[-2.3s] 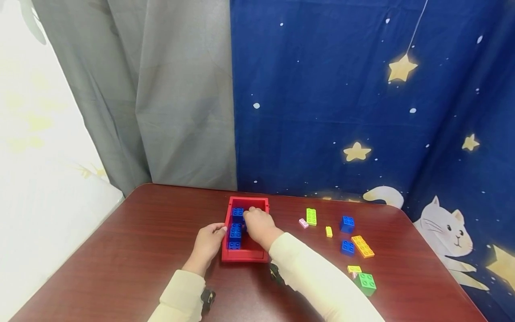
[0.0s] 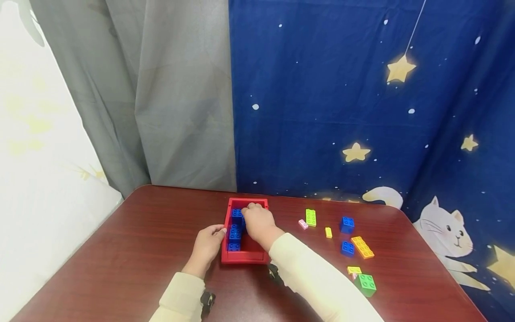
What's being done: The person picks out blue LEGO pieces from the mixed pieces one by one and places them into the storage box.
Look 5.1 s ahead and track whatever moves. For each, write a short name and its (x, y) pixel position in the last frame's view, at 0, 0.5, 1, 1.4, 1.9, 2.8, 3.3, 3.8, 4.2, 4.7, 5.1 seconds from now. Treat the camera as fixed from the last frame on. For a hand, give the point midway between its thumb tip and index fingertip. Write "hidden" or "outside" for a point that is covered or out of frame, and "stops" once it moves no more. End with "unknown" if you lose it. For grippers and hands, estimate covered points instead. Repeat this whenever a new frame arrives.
blue square LEGO brick: (348, 249) (348, 249) (348, 249) hidden hidden hidden (343, 246) (342, 244) (332, 237) (299, 225) (264, 228)
right hand: (239, 218) (252, 213) (279, 216) (305, 221) (327, 229) (337, 247) (339, 247) (337, 245) (325, 237) (290, 225) (257, 230)

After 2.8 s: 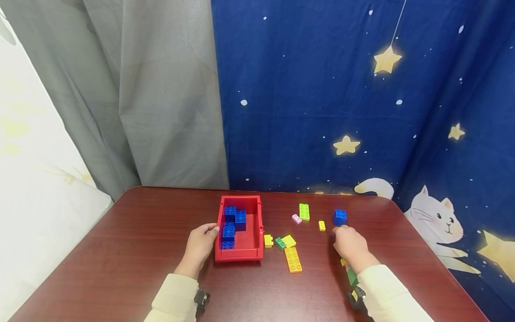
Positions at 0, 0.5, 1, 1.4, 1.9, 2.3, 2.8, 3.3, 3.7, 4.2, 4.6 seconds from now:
blue square LEGO brick: hidden (336, 240) (335, 238) (324, 230) (291, 220) (256, 225) (240, 230) (237, 234) hidden hidden hidden
right hand: (331, 241) (333, 240) (331, 239) (318, 231) (283, 221) (249, 228) (234, 231) (233, 237) stops

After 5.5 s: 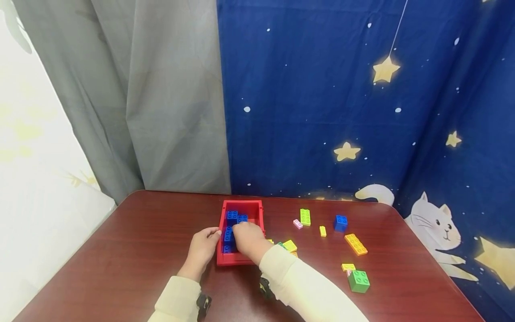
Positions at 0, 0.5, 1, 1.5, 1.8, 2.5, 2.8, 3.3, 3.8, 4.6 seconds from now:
tall blue LEGO brick: (340, 224) (340, 224) (340, 224) (339, 223) (339, 223) (337, 222) (337, 222) (335, 222) (327, 211) (289, 214)
right hand: (231, 239) (242, 221) (282, 207) (314, 210) (326, 214) (336, 219) (337, 219) (333, 220) (323, 209) (283, 215)

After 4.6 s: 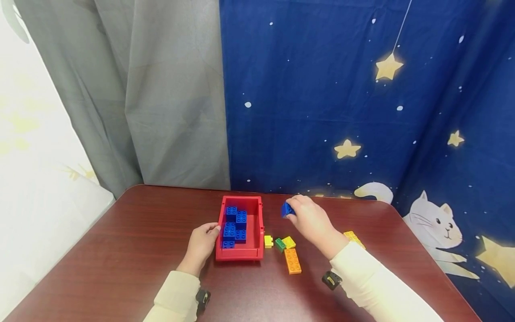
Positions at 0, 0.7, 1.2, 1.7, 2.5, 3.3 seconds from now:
tall blue LEGO brick: (288, 210) (259, 225) (247, 232) (243, 237) (240, 238) hidden
right hand: (283, 211) (254, 226) (241, 232) (236, 236) (234, 240) unknown

